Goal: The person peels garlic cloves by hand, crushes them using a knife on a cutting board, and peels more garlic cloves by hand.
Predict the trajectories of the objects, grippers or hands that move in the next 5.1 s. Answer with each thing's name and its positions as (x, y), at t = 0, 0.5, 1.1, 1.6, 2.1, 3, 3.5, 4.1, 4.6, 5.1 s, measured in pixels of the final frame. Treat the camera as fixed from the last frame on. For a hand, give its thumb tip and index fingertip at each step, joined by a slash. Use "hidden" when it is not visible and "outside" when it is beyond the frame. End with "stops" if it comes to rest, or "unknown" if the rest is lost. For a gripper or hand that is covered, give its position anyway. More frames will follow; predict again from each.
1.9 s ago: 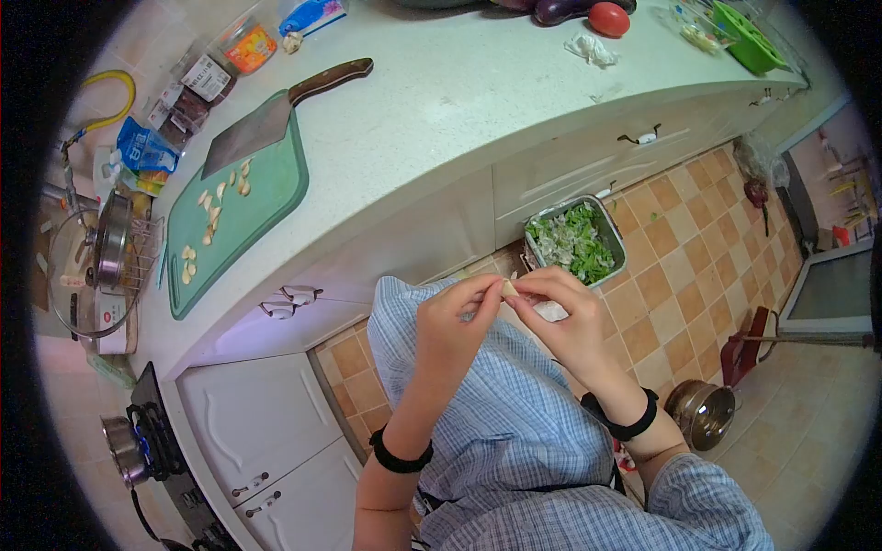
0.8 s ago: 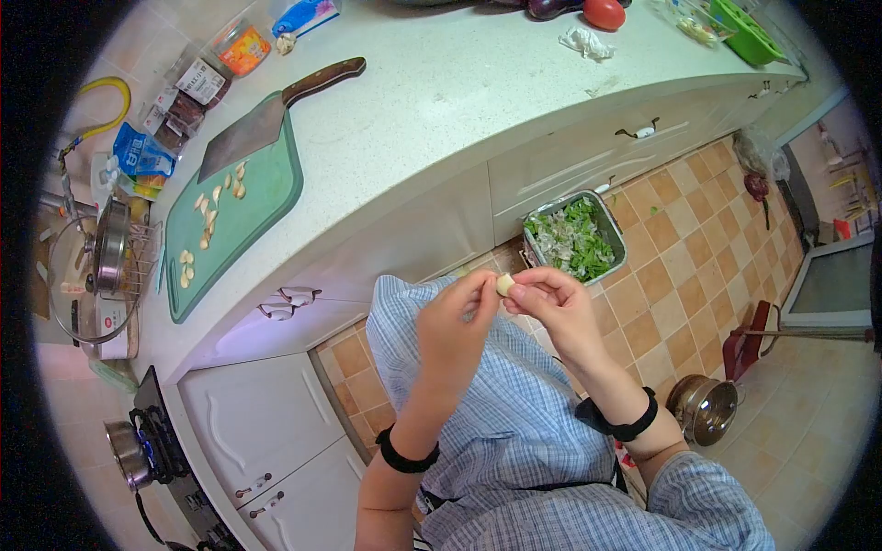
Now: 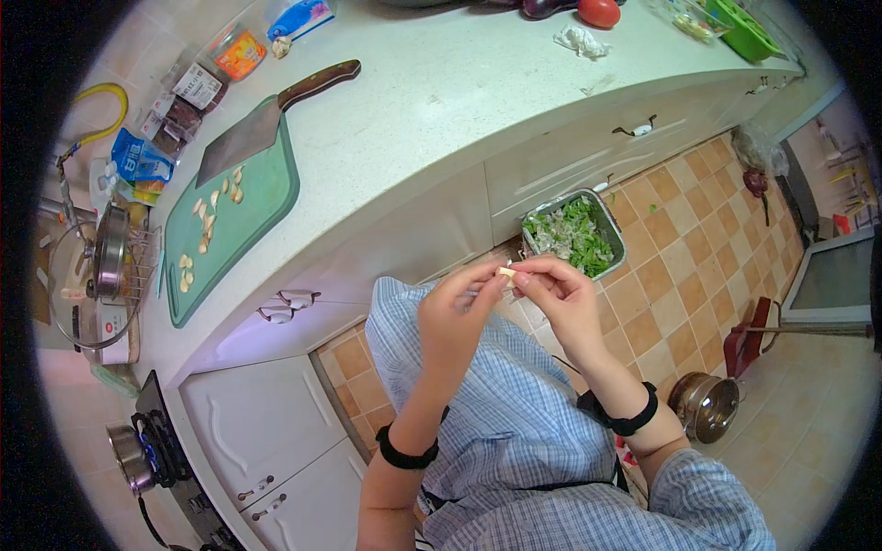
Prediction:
pale garlic clove: (506, 274) (508, 276) (502, 282) (506, 291) (506, 293) (506, 284) (498, 283) stops
left hand: (499, 280)/(491, 258) (498, 283)/(492, 269) (489, 282)/(488, 271) (497, 287)/(494, 275) (497, 287)/(497, 276) (501, 290)/(502, 271) (502, 293)/(503, 273) (504, 290)/(498, 260) stops
right hand: (520, 280)/(516, 261) (513, 291)/(517, 265) (524, 284)/(520, 270) (520, 296)/(522, 285) (517, 300)/(521, 291) (525, 292)/(523, 288) (519, 292)/(514, 285) (519, 289)/(518, 279) (527, 278)/(516, 280) (547, 260)/(539, 262)

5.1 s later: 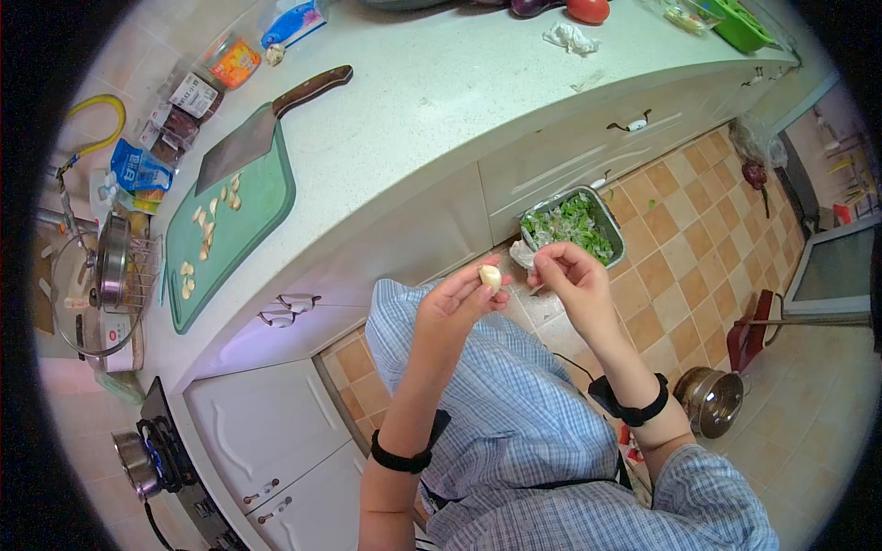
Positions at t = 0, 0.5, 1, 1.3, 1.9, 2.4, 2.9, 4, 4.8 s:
pale garlic clove: (491, 277) (512, 282) (513, 284) (507, 283) (510, 284) (510, 283) (504, 281) (496, 278) (495, 280)
left hand: (486, 283)/(493, 259) (509, 294)/(513, 273) (515, 296)/(511, 278) (505, 295)/(504, 277) (509, 297)/(506, 278) (506, 294)/(510, 273) (499, 291)/(503, 271) (491, 279)/(490, 267) (493, 284)/(489, 270)
right hand: (541, 258)/(533, 260) (527, 284)/(524, 272) (524, 288)/(523, 275) (522, 285)/(521, 273) (517, 287)/(519, 278) (528, 279)/(525, 271) (574, 235)/(583, 203) (516, 293)/(519, 280) (522, 285)/(522, 270)

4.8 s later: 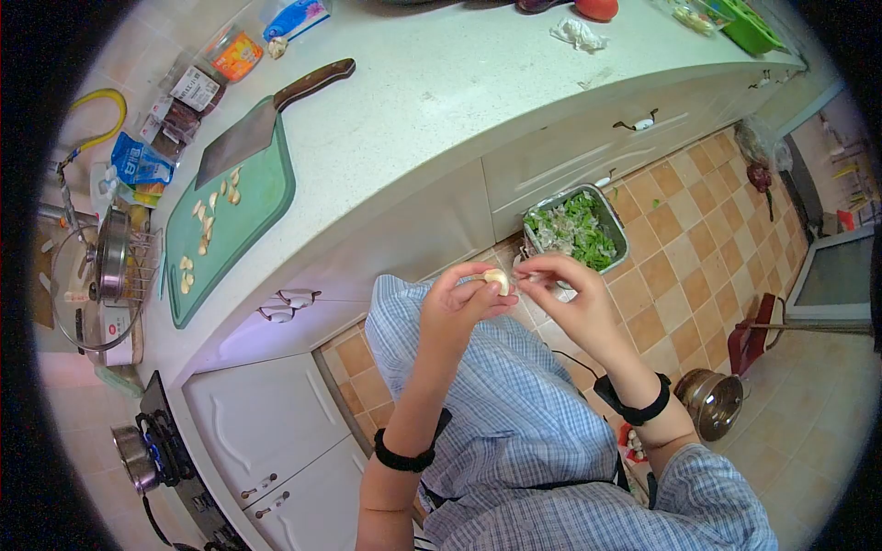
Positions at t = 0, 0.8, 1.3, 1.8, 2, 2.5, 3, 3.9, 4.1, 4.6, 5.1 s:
pale garlic clove: (498, 280) (499, 281) (503, 282) (501, 279) (502, 280) (493, 272) (502, 263) (521, 273) (513, 274) (520, 273) (520, 283)
left hand: (495, 284)/(491, 269) (502, 287)/(489, 276) (503, 289)/(492, 277) (502, 286)/(490, 275) (499, 285)/(490, 273) (493, 277)/(485, 268) (502, 269)/(494, 262) (517, 280)/(512, 262) (511, 282)/(506, 264) (518, 288)/(511, 256) (514, 295)/(521, 270)
right hand: (524, 285)/(524, 270) (522, 293)/(518, 278) (521, 290)/(520, 277) (522, 290)/(519, 280) (520, 286)/(517, 274) (517, 283)/(512, 272) (522, 277)/(524, 266) (547, 271)/(550, 258) (542, 275)/(546, 264) (536, 289)/(537, 283) (549, 280)/(546, 273)

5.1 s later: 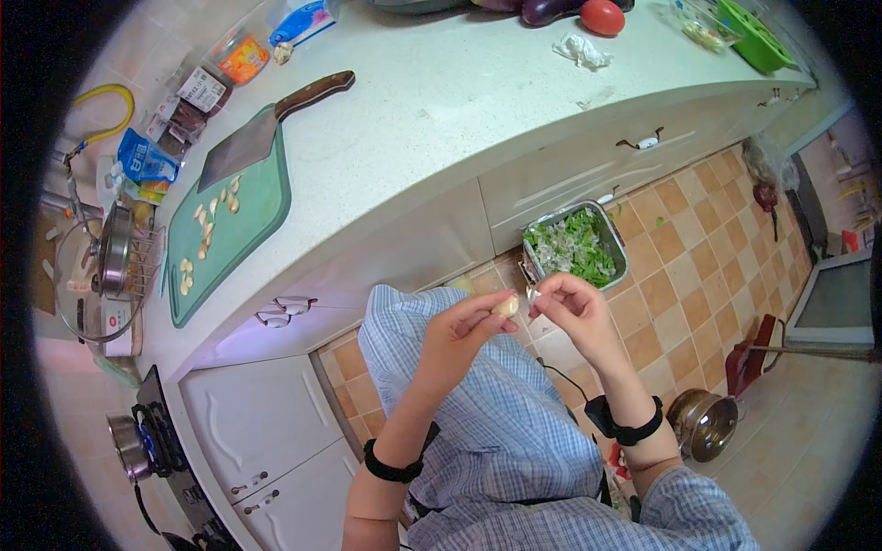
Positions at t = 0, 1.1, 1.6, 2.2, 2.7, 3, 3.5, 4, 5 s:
pale garlic clove: (507, 307) (510, 310) (516, 315) (508, 315) (507, 323) (502, 322) (508, 327) (506, 323) (497, 308)
left hand: (500, 319)/(509, 293) (504, 320)/(507, 301) (512, 327)/(511, 304) (497, 324)/(507, 301) (497, 331)/(510, 314) (493, 327)/(507, 311) (497, 331)/(510, 317) (496, 329)/(508, 315) (490, 321)/(500, 299)
right hand: (536, 306)/(533, 298) (526, 309)/(521, 305) (525, 312)/(522, 310) (528, 320)/(528, 307) (526, 326)/(527, 320) (523, 328)/(525, 317) (529, 328)/(535, 323) (525, 330)/(527, 319) (532, 318)/(526, 302)

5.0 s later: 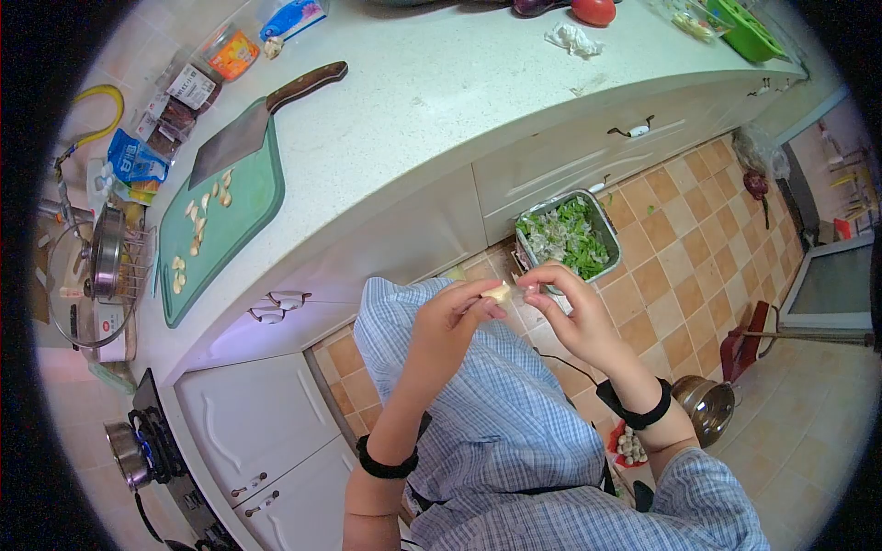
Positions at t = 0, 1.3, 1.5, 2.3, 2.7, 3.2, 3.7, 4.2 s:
right hand: (531, 302)/(525, 286) (522, 307)/(524, 294) (522, 304)/(522, 286) (518, 302)/(515, 292) (514, 306)/(518, 297) (520, 301)/(516, 292) stops

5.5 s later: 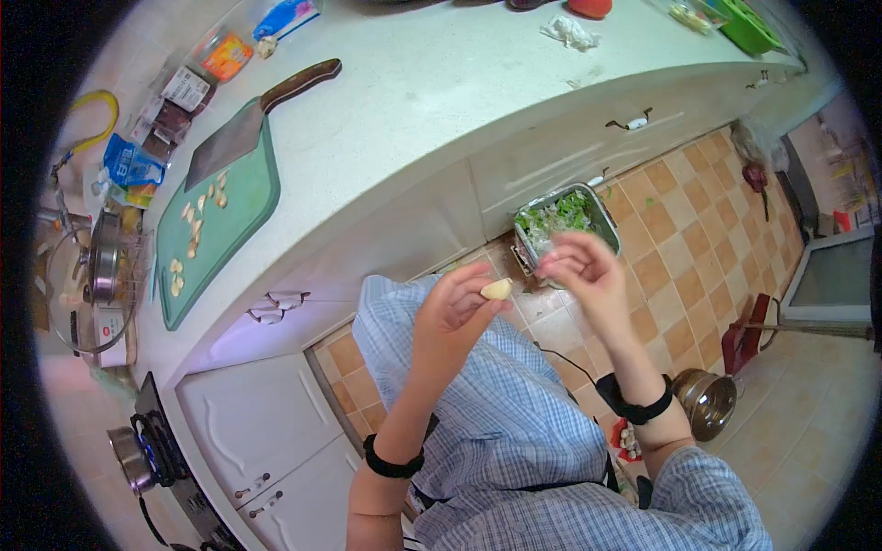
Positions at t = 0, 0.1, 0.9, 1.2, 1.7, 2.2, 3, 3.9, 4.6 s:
pale garlic clove: (496, 289) (493, 289) (229, 294) (158, 308) (163, 302) (168, 296) stops
brownish unpeeled garlic clove: (190, 253) (190, 253) (190, 253) (190, 253) (190, 253) (188, 255) (204, 249) (458, 259) hidden
left hand: (497, 304)/(488, 271) (493, 302)/(485, 270) (222, 301)/(222, 291) (158, 303)/(158, 298) (166, 279)/(160, 277) (189, 263)/(184, 257) (190, 257)/(201, 241) (441, 272)/(443, 251) (362, 283)/(361, 267)
right hand: (552, 267)/(555, 236) (563, 257)/(567, 220) (586, 248)/(587, 214) (576, 236)/(584, 220) (584, 246)/(588, 228) (587, 246)/(588, 216) (573, 250)/(577, 220) (473, 269)/(466, 254) (596, 278)/(598, 265)

